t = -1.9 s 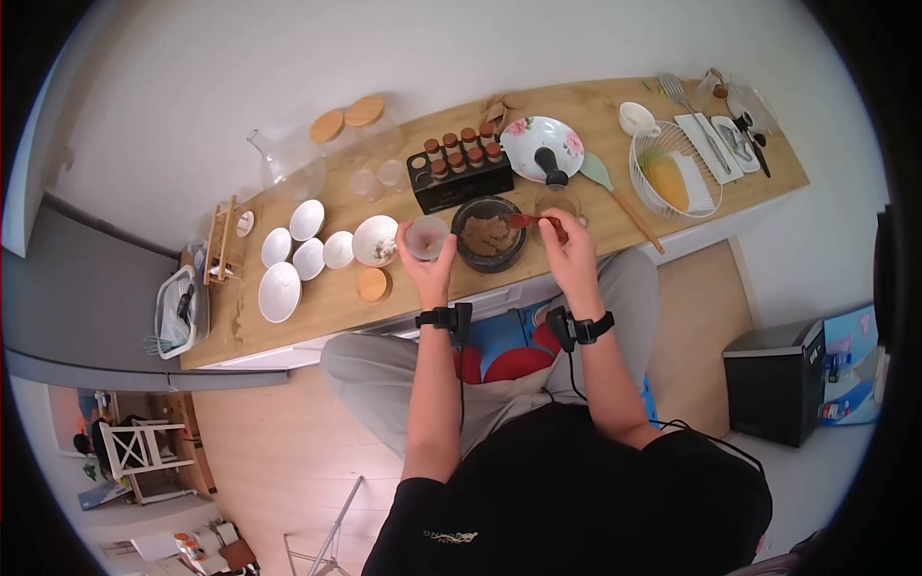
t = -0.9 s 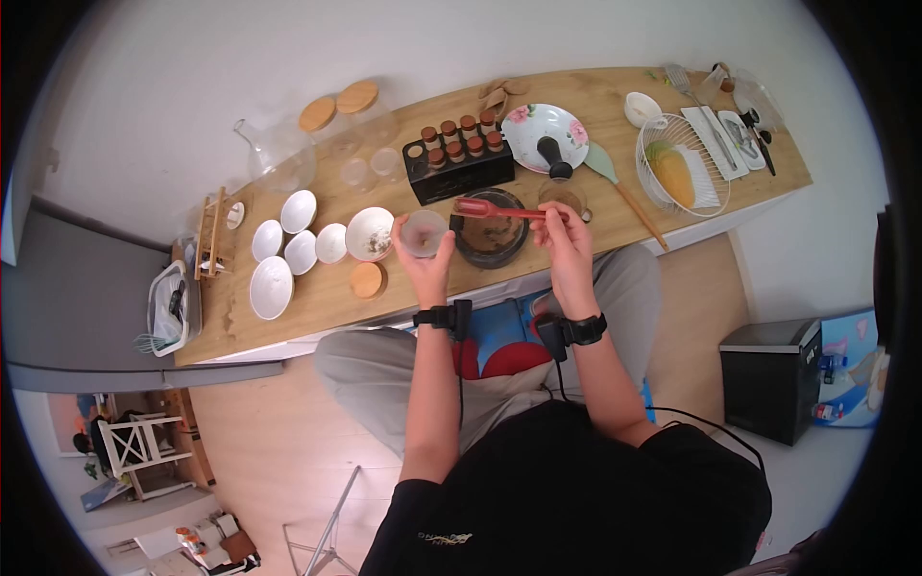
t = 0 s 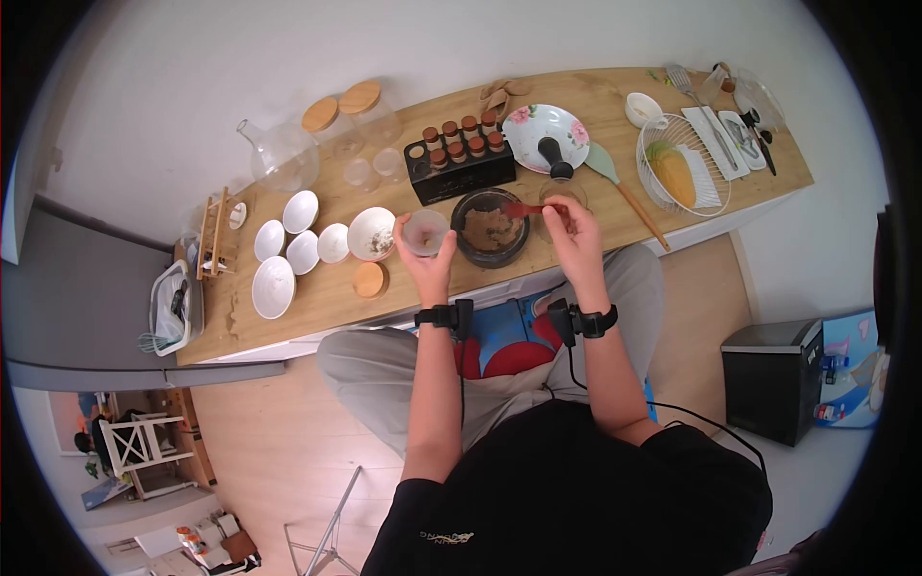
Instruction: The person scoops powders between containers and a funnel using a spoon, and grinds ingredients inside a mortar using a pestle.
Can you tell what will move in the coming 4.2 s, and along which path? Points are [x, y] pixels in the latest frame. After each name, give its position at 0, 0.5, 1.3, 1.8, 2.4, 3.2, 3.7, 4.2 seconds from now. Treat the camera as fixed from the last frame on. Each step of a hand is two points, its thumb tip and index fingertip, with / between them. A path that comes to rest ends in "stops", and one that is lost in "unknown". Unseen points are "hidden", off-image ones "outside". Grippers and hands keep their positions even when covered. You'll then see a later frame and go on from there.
red long-handled spoon: [532, 209] [517, 227] [497, 210] [482, 219] [518, 225] [509, 218] [480, 227] [518, 207]
right hand: [549, 208]/[546, 201] [539, 226]/[536, 221] [549, 211]/[539, 204] [509, 236]/[504, 222] [536, 227]/[536, 220] [545, 222]/[539, 218] [509, 238]/[503, 226] [549, 216]/[543, 206]

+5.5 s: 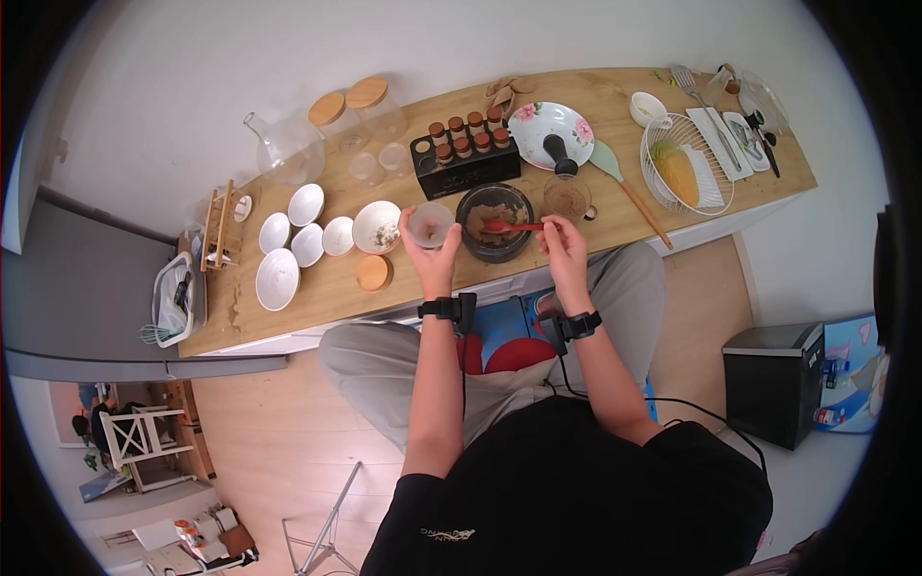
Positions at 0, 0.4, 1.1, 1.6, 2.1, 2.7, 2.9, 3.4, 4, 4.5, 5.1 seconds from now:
red long-handled spoon: [519, 226] [520, 220] [481, 216] [523, 212] [512, 227] [515, 216] [511, 207] [484, 217] [529, 210] [522, 220] [514, 224]
right hand: [547, 224]/[541, 221] [556, 219]/[548, 215] [511, 233]/[503, 220] [552, 211]/[546, 204] [540, 228]/[535, 225] [557, 220]/[549, 213] [557, 213]/[547, 203] [518, 233]/[508, 218] [543, 216]/[541, 207] [546, 220]/[541, 216] [547, 226]/[540, 220]

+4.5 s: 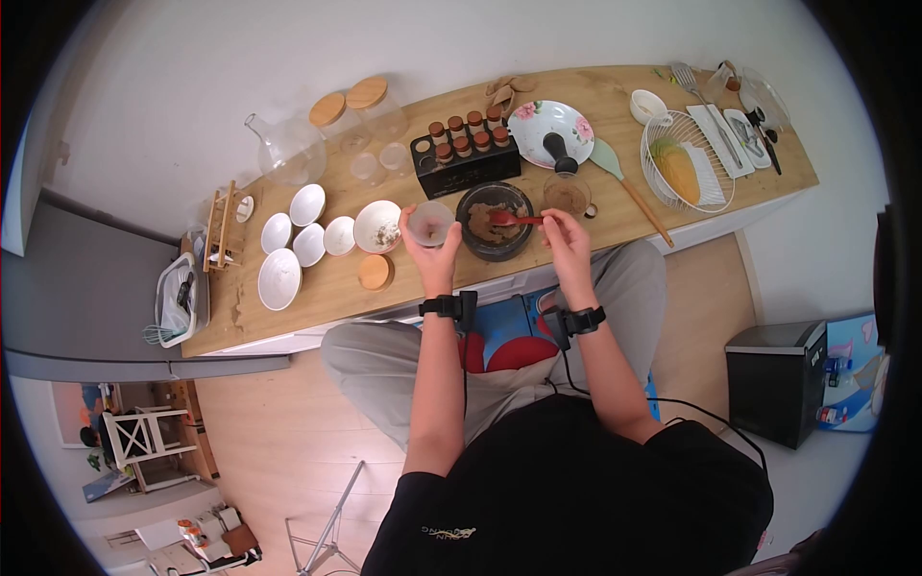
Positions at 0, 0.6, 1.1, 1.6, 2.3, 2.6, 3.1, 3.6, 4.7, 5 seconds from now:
red long-handled spoon: [521, 219] [514, 223] [513, 213] [479, 217] [523, 232] [513, 221] [507, 217] stops
right hand: [546, 219]/[541, 214] [547, 224]/[540, 218] [563, 216]/[551, 209] [518, 234]/[507, 221] [546, 215]/[541, 216] [542, 215]/[535, 213] [529, 217]/[523, 213] [525, 219]/[520, 214] [514, 225]/[511, 219] [516, 230]/[512, 224]

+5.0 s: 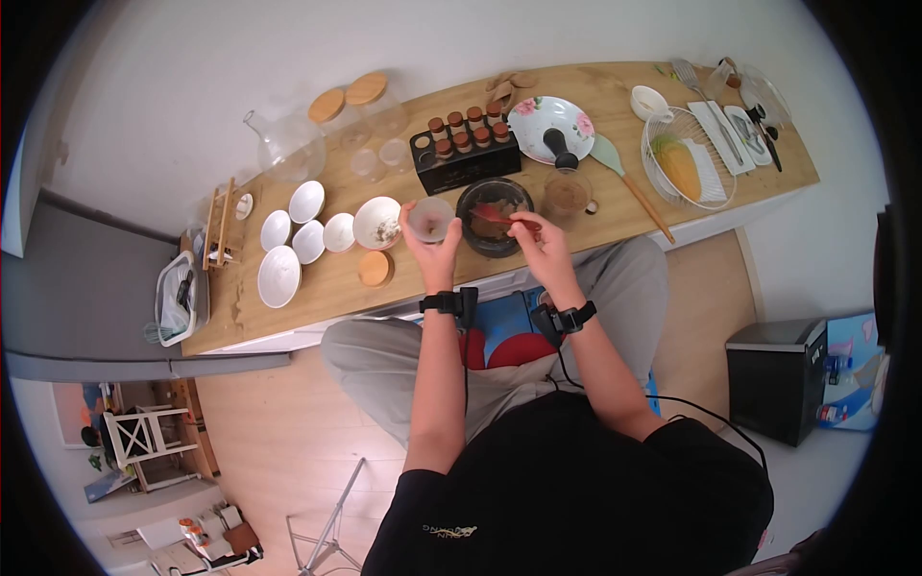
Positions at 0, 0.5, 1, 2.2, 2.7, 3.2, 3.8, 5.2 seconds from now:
red long-handled spoon: [504, 217] [512, 225] [512, 225] [521, 218] [514, 217] [512, 218] [489, 207] [517, 221]
right hand: [516, 226]/[512, 220] [518, 228]/[516, 223] [519, 226]/[519, 224] [541, 216]/[538, 217] [546, 220]/[540, 215] [553, 219]/[543, 215] [530, 216]/[521, 205] [546, 211]/[539, 213]

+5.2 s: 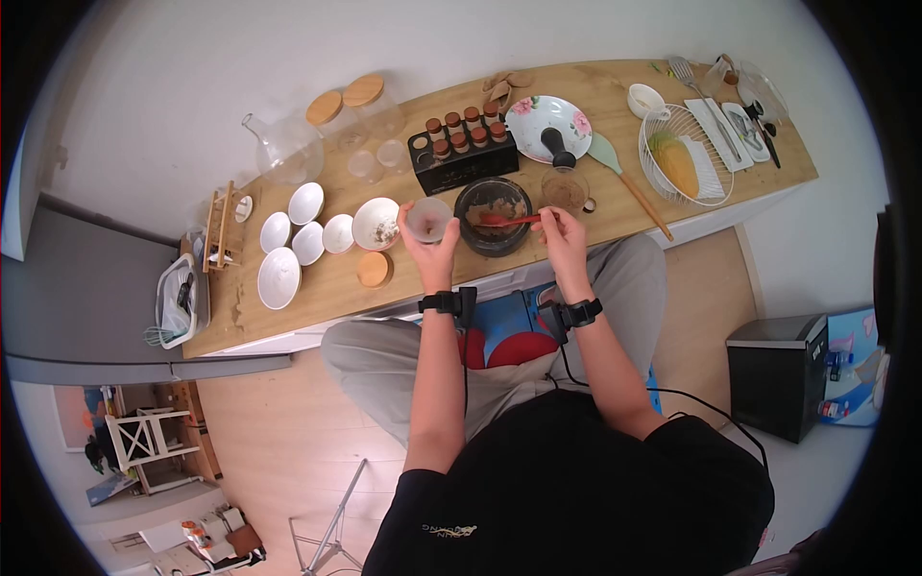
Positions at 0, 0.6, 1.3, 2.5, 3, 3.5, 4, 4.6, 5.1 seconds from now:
red long-handled spoon: [514, 220] [513, 218] [484, 206] [524, 210] [517, 214] [513, 221] [493, 196] [498, 197] [509, 203]
right hand: [544, 210]/[537, 211] [551, 213]/[541, 212] [517, 213]/[508, 201] [534, 204]/[535, 200] [539, 215]/[538, 207] [550, 219]/[543, 213] [542, 198]/[533, 188] [548, 187]/[541, 178] [528, 201]/[529, 195]

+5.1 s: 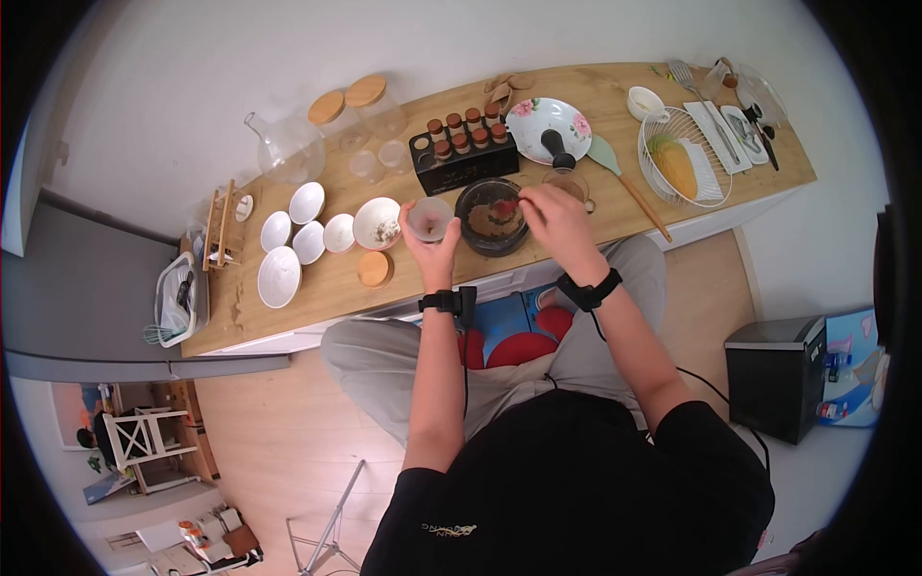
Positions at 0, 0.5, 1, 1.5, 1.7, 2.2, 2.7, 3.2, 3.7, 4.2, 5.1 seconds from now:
red long-handled spoon: [510, 203] [487, 229] [513, 215] [511, 224] [512, 224] [480, 202] [494, 196] [522, 219] [512, 222] [513, 218] [500, 195]
right hand: [528, 201]/[530, 195] [491, 237]/[491, 225] [539, 211]/[533, 207] [545, 224]/[538, 220] [550, 224]/[542, 220] [516, 214]/[509, 202] [526, 208]/[520, 196] [533, 206]/[533, 207] [544, 221]/[538, 216] [552, 220]/[545, 215] [537, 204]/[531, 191]

